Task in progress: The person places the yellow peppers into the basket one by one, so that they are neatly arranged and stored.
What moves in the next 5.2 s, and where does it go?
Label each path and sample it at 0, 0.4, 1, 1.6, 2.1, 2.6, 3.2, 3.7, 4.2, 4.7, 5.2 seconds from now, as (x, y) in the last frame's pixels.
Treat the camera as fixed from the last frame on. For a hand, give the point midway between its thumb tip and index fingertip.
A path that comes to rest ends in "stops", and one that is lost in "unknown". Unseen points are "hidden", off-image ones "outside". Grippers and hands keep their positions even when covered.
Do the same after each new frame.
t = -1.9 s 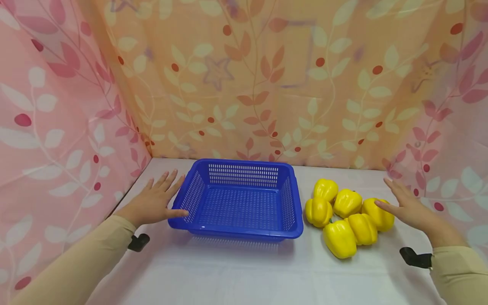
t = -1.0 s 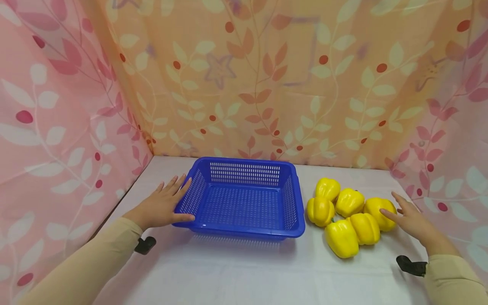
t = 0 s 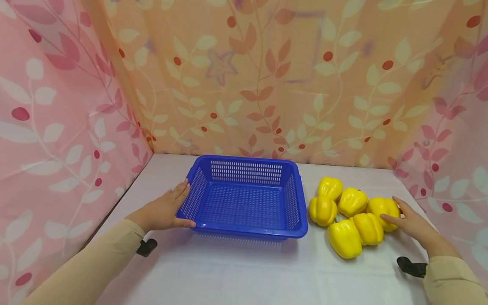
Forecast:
yellow bell pepper: (384, 213) (384, 213) (384, 213) (384, 212) (384, 211) (386, 207) (381, 191) (354, 175) (321, 163) (293, 160) (271, 164)
right hand: (390, 207) (388, 208) (388, 206) (385, 205) (385, 204) (388, 198) (384, 182) (358, 167) (325, 154) (295, 152) (271, 157)

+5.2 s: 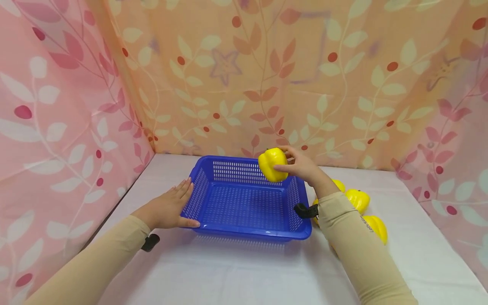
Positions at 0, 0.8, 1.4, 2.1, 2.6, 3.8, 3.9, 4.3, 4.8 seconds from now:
yellow bell pepper: (274, 165) (251, 171) (241, 179) (240, 192) (244, 192) (231, 191) (231, 191) (229, 190) (227, 187)
right hand: (274, 158) (251, 165) (241, 173) (239, 186) (246, 187) (234, 185) (233, 184) (229, 185) (228, 181)

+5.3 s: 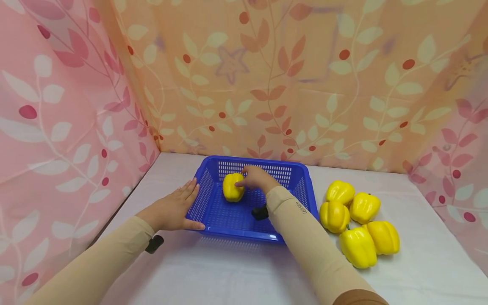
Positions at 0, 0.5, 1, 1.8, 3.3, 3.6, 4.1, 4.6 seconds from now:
right hand: (237, 179) (241, 176) (246, 170) (279, 163) (371, 186) (382, 198) (396, 216) (392, 226)

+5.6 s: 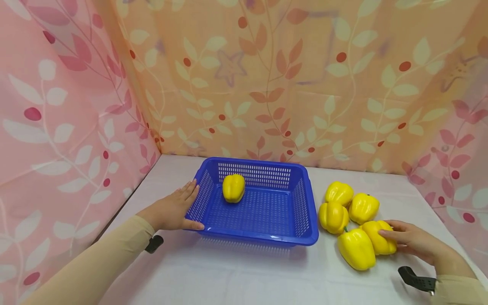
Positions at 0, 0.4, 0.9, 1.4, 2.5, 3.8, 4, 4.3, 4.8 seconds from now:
yellow bell pepper: (379, 237) (377, 237) (378, 238) (378, 238) (385, 232) (361, 193) (353, 188) (343, 182) (322, 174)
right hand: (383, 230) (381, 231) (383, 233) (382, 234) (393, 227) (369, 188) (362, 182) (350, 175) (327, 168)

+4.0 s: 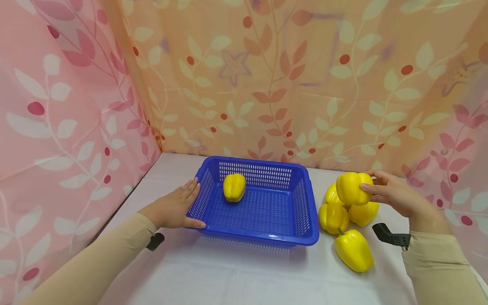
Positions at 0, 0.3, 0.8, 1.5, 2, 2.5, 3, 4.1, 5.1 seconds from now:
yellow bell pepper: (355, 189) (345, 183) (324, 175) (296, 170) (279, 171) (270, 172) (262, 176) (256, 184) (255, 190)
right hand: (363, 183) (351, 176) (328, 169) (300, 165) (282, 164) (272, 166) (263, 170) (257, 179) (255, 184)

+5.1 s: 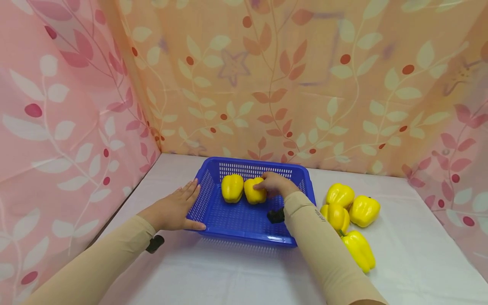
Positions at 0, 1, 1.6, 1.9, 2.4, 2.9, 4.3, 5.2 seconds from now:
right hand: (255, 185) (256, 185) (257, 184) (260, 184) (265, 180) (276, 172) (350, 177) (386, 191)

